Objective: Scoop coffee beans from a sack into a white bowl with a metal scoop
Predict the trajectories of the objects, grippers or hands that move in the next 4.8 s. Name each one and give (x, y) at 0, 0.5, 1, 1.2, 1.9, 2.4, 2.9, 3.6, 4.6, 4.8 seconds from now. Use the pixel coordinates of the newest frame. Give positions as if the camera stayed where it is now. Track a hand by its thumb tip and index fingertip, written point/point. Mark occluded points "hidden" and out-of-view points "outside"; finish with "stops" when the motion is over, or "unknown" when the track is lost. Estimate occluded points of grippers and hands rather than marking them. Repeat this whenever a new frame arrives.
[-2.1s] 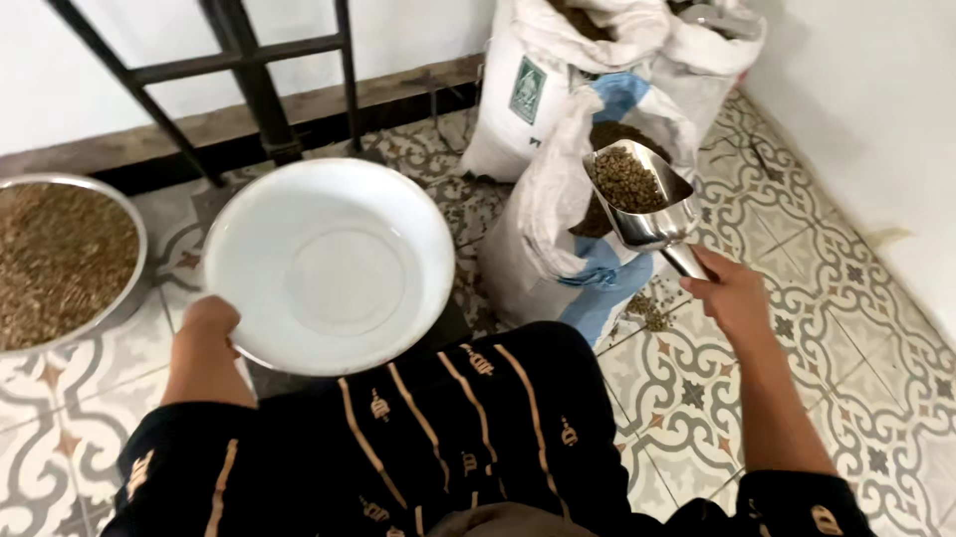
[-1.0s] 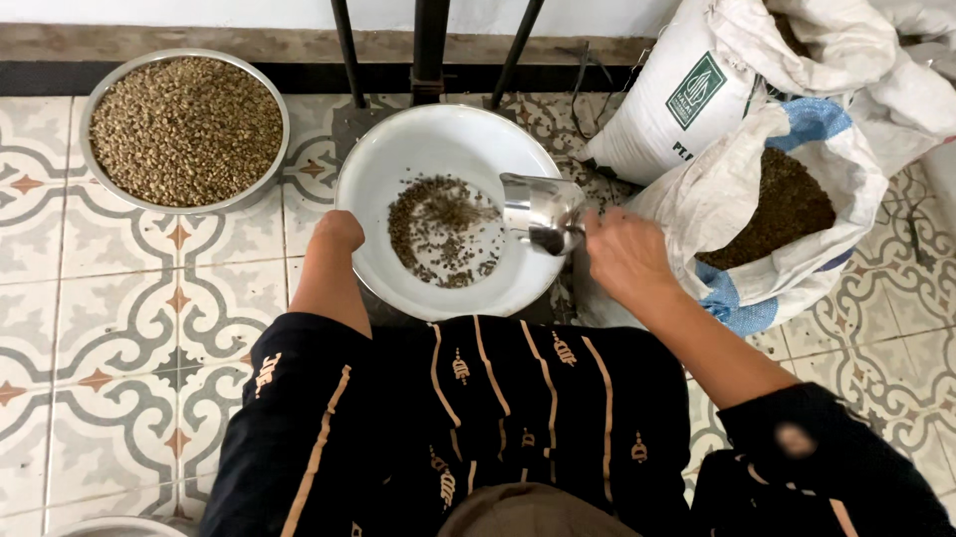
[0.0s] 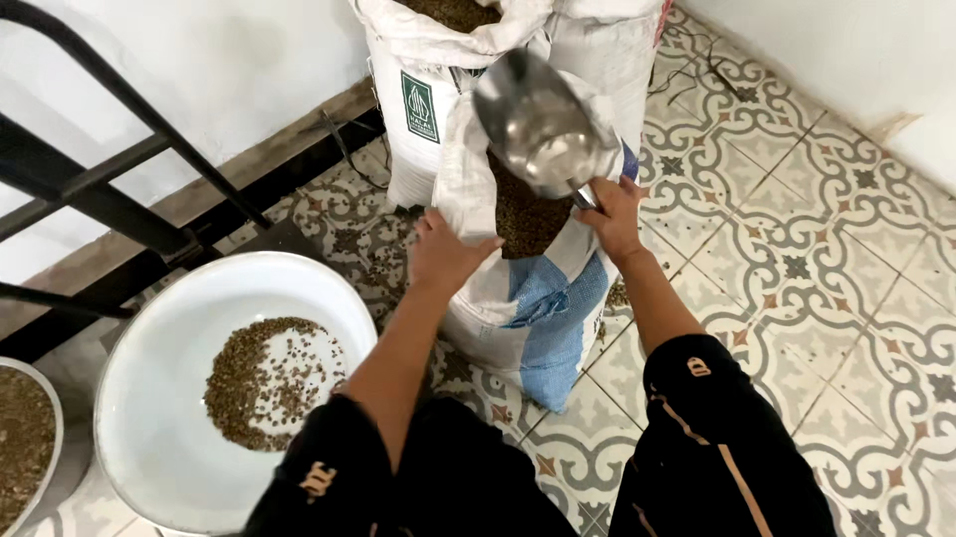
metal scoop: (541, 131) (518, 173) (605, 180) (594, 209) (611, 177) (604, 300) (588, 251) (551, 229) (284, 358) (272, 329)
white sack with blue stripe: (530, 261) (522, 261) (512, 301) (497, 311) (520, 271) (516, 259) (500, 257) (496, 241) stops
left hand: (503, 236)/(427, 211) (426, 274)/(425, 273) (402, 359)/(398, 360) (395, 365)/(387, 346) (439, 331)/(447, 307) (485, 235)/(479, 202) (455, 306)/(465, 287) (185, 462)/(167, 474) (225, 426)/(198, 439) (217, 424)/(187, 441)
right hand: (573, 213)/(585, 197) (571, 226)/(591, 213) (615, 272)/(628, 275) (612, 297)/(630, 299) (667, 229)/(679, 221) (672, 353)/(695, 350) (632, 277)/(646, 285) (600, 302)/(613, 314) (366, 379)/(384, 344) (354, 354)/(370, 322)

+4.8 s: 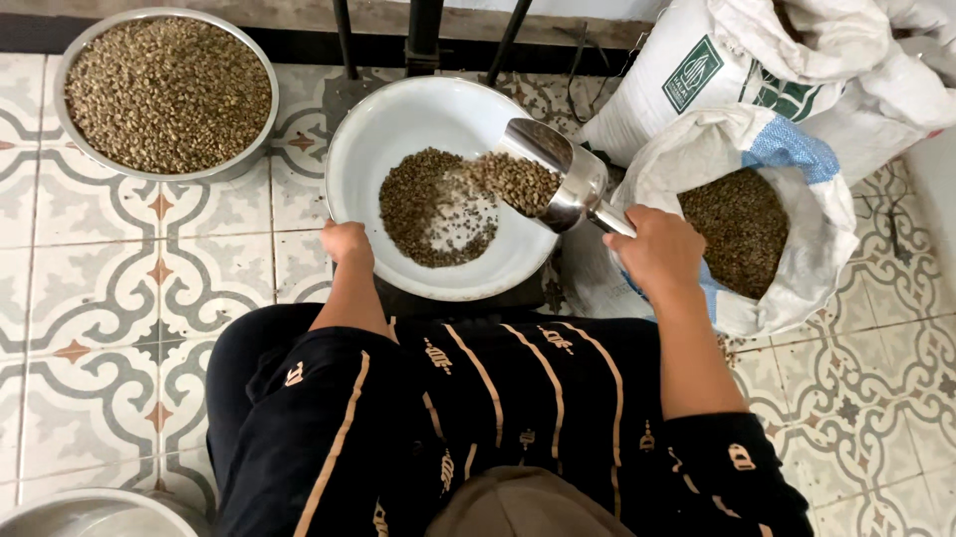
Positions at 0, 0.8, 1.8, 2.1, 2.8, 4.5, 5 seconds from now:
metal scoop: (553, 179) (672, 163) (737, 264) (757, 252) (633, 218) (762, 280) (725, 260)
left hand: (370, 219)/(338, 216) (369, 223)/(325, 225) (336, 256)/(324, 231) (358, 202)/(321, 218) (364, 215)/(333, 209) (349, 254)/(336, 225) (341, 259)/(332, 220)
right hand: (607, 239)/(626, 225) (697, 261)/(726, 248) (732, 297)/(729, 314) (733, 316)/(741, 312) (696, 290)/(703, 259) (794, 308)/(798, 321) (713, 310)/(710, 319)

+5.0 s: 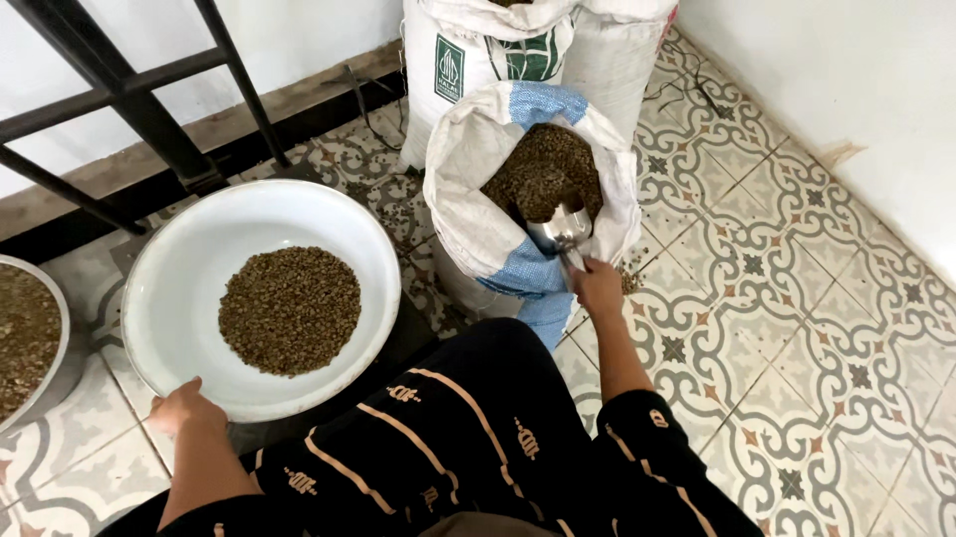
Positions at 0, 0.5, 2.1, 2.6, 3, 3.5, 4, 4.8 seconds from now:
metal scoop: (557, 219) (556, 197) (583, 211) (555, 221) (562, 207) (454, 248) (318, 294) (587, 218)
left hand: (218, 414)/(190, 381) (212, 359)/(172, 390) (210, 371)/(181, 376) (224, 418)/(193, 377) (197, 386)/(170, 387) (215, 356)/(173, 376) (213, 364)/(186, 370) (224, 405)/(195, 380)
right hand: (572, 267)/(576, 276) (597, 276)/(602, 254) (633, 235)/(648, 233) (567, 257)/(575, 266) (577, 277)/(586, 256) (531, 278)/(526, 250) (393, 302)/(383, 273) (630, 230)/(642, 241)

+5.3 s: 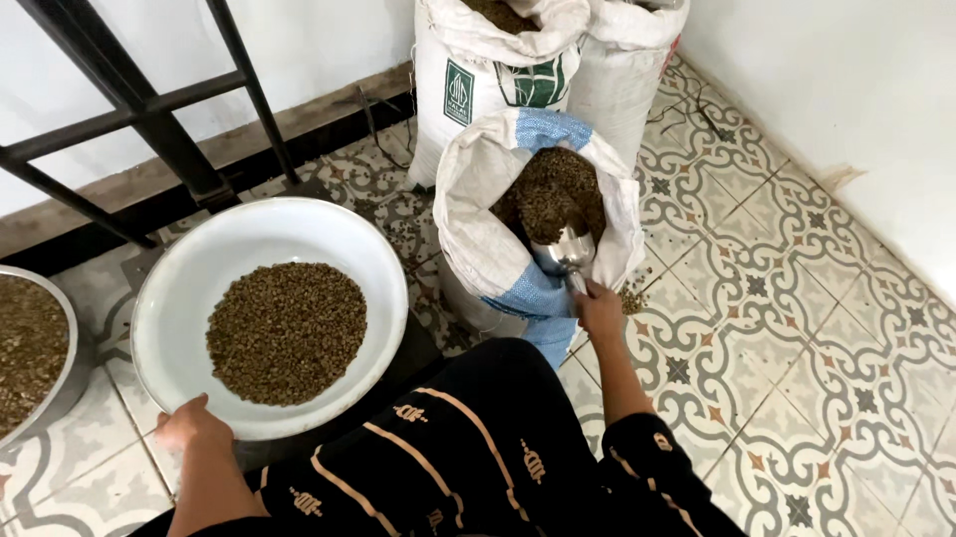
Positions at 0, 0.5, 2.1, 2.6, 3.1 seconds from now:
metal scoop: (562, 239) (566, 225) (578, 224) (557, 243) (565, 214)
left hand: (210, 425)/(190, 396) (210, 376)/(167, 405) (211, 389)/(185, 393) (230, 435)/(200, 396) (199, 394)/(167, 405)
right hand: (574, 290)/(578, 296) (602, 299)/(606, 280) (641, 248)/(654, 259) (573, 277)/(584, 287) (595, 288)/(600, 269)

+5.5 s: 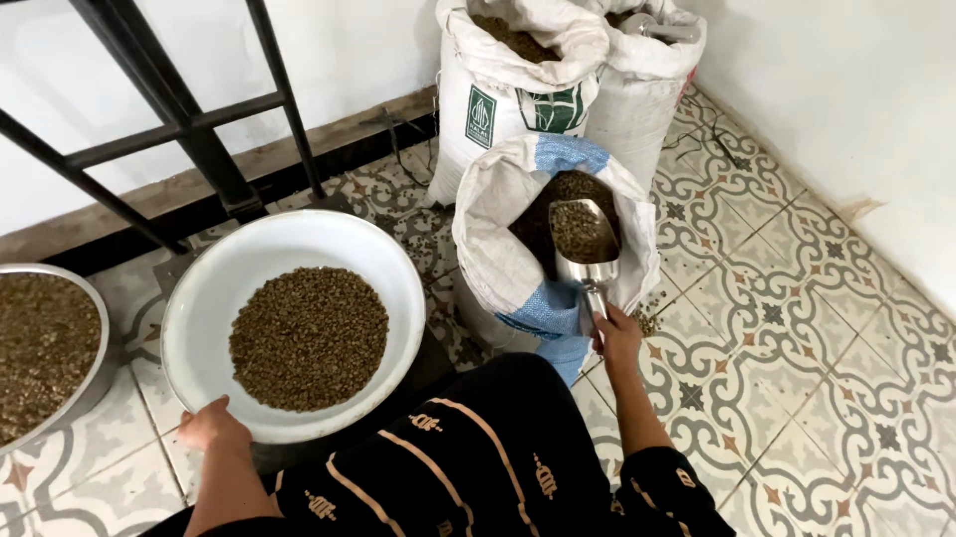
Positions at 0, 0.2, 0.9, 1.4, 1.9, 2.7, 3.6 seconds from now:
metal scoop: (584, 245) (588, 244) (358, 337) (410, 259) (607, 265) (578, 246) (408, 287)
left hand: (222, 440)/(212, 409) (230, 384)/(181, 411) (236, 390)/(212, 395) (236, 388)/(205, 397) (243, 431)/(213, 403) (225, 419)/(202, 413) (240, 390)/(211, 397)
right hand: (594, 312)/(601, 301) (616, 316)/(620, 302) (425, 343)/(422, 322) (476, 292)/(480, 266) (653, 283)/(667, 291) (598, 314)/(603, 300) (464, 297)/(471, 280)

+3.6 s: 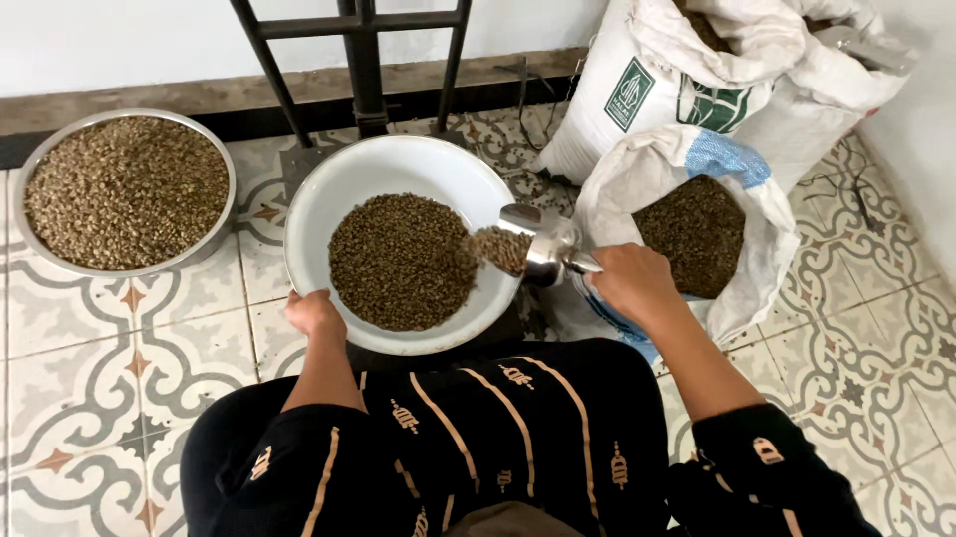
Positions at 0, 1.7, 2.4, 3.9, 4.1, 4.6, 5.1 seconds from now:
metal scoop: (530, 246) (699, 258) (502, 276) (684, 279) (689, 274) (686, 256) (539, 283)
left hand: (336, 290)/(310, 287) (309, 271)/(278, 293) (332, 286)/(305, 284) (320, 301)/(294, 289) (304, 304)/(297, 286) (331, 288)/(294, 288) (331, 290)/(305, 286)
right hand: (586, 273)/(593, 258) (701, 333)/(709, 322) (564, 305)/(561, 283) (698, 315)/(703, 324) (685, 327)/(683, 329) (722, 340)/(728, 317) (610, 304)/(612, 282)

